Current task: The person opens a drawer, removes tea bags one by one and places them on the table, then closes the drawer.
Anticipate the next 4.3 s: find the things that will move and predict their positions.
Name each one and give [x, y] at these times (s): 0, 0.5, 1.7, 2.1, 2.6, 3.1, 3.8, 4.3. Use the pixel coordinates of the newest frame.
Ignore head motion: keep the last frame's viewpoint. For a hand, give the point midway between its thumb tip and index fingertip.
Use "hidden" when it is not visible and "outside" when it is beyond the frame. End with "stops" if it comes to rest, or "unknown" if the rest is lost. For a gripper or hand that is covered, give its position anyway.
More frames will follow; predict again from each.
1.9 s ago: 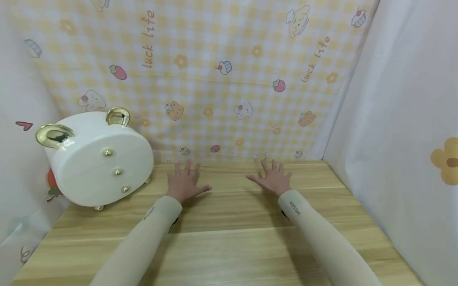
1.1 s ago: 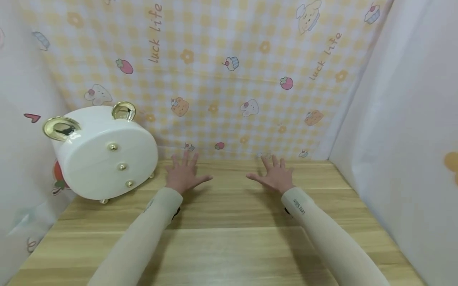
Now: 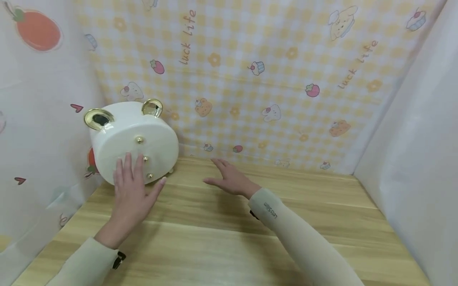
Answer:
white bear-shaped drawer organizer: [133, 143] [133, 143] [135, 145] [135, 144] [135, 144] [136, 145] [153, 150] [173, 149]
white arched drawer with gold knob: [138, 139] [138, 139] [138, 139] [139, 140] [139, 140] [140, 142] [155, 150] [176, 151]
white rectangular drawer with gold knob: [145, 158] [145, 158] [145, 158] [146, 159] [145, 159] [146, 161] [160, 169] [179, 170]
left hand: [148, 168] [106, 167] [95, 165] [97, 163] [97, 165] [100, 166] [119, 171] [143, 172]
right hand: [206, 169] [193, 157] [177, 151] [170, 150] [168, 148] [170, 150] [186, 164] [206, 168]

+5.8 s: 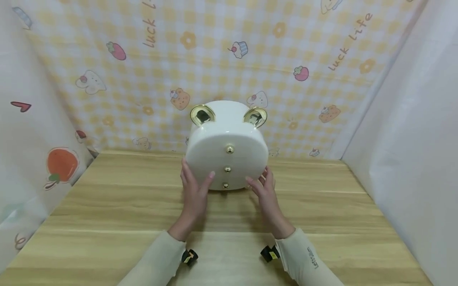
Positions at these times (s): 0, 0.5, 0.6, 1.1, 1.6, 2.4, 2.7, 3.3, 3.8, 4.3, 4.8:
left hand: [194, 164] [198, 158] [198, 158] [197, 158] [197, 157] [195, 154] [191, 155] [214, 175] [198, 124] [212, 116] [221, 124]
right hand: [254, 169] [257, 165] [257, 165] [259, 165] [260, 165] [262, 164] [267, 163] [273, 141] [265, 132] [256, 133] [236, 148]

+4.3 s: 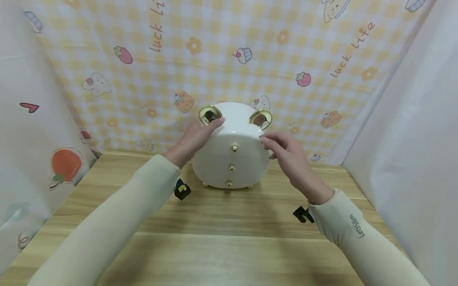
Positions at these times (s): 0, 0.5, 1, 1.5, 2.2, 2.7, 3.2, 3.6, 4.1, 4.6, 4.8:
white arched drawer with gold knob: [234, 148] [234, 148] [234, 148] [234, 148] [236, 152] [236, 159] [236, 166] [237, 166] [237, 169] stops
left hand: [216, 120] [225, 128] [226, 129] [225, 129] [222, 128] [226, 125] [226, 126] [226, 124] stops
right hand: [259, 138] [239, 152] [229, 153] [229, 148] [230, 158] [232, 167] [232, 179] [233, 180] [233, 184] [233, 186] [229, 196]

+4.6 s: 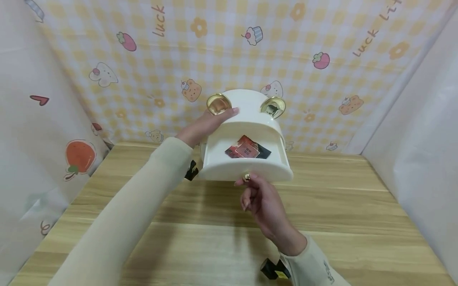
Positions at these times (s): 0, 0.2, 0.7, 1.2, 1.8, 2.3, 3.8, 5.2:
red and black tea bag: [247, 149] [247, 149] [247, 149] [247, 149] [243, 149] [239, 147] [350, 179] [312, 214]
left hand: [235, 111] [235, 111] [235, 112] [233, 112] [232, 113] [232, 111] [227, 106] [228, 106]
right hand: [242, 180] [238, 191] [264, 154] [252, 147] [251, 151] [250, 156] [359, 189] [320, 222]

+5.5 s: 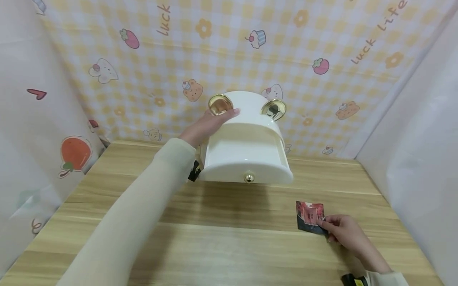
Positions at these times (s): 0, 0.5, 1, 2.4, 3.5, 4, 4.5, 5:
white arched drawer with gold knob: [248, 164] [248, 164] [248, 164] [248, 164] [247, 160] [244, 152] [245, 145] [245, 141]
left hand: [231, 108] [227, 107] [229, 108] [230, 108] [226, 107] [230, 111] [232, 117] [232, 118]
right hand: [318, 227] [319, 228] [319, 218] [252, 194] [242, 177] [237, 164] [240, 153] [240, 146]

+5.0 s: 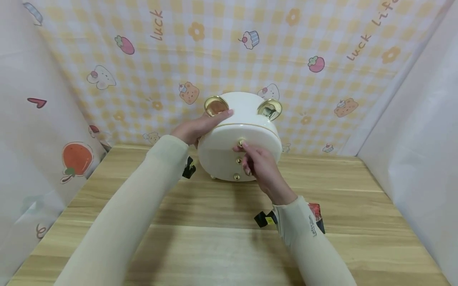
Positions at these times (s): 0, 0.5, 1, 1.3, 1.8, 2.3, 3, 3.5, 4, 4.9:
white rectangular drawer with gold knob: [238, 160] [238, 160] [238, 160] [238, 160] [237, 161] [236, 163] [236, 166] [236, 168] [237, 170] [237, 176]
left hand: [227, 119] [229, 115] [227, 111] stops
right hand: [236, 147] [235, 145] [237, 164] [233, 165] [233, 160] [232, 166] [233, 173] [232, 178] [234, 182] [233, 193]

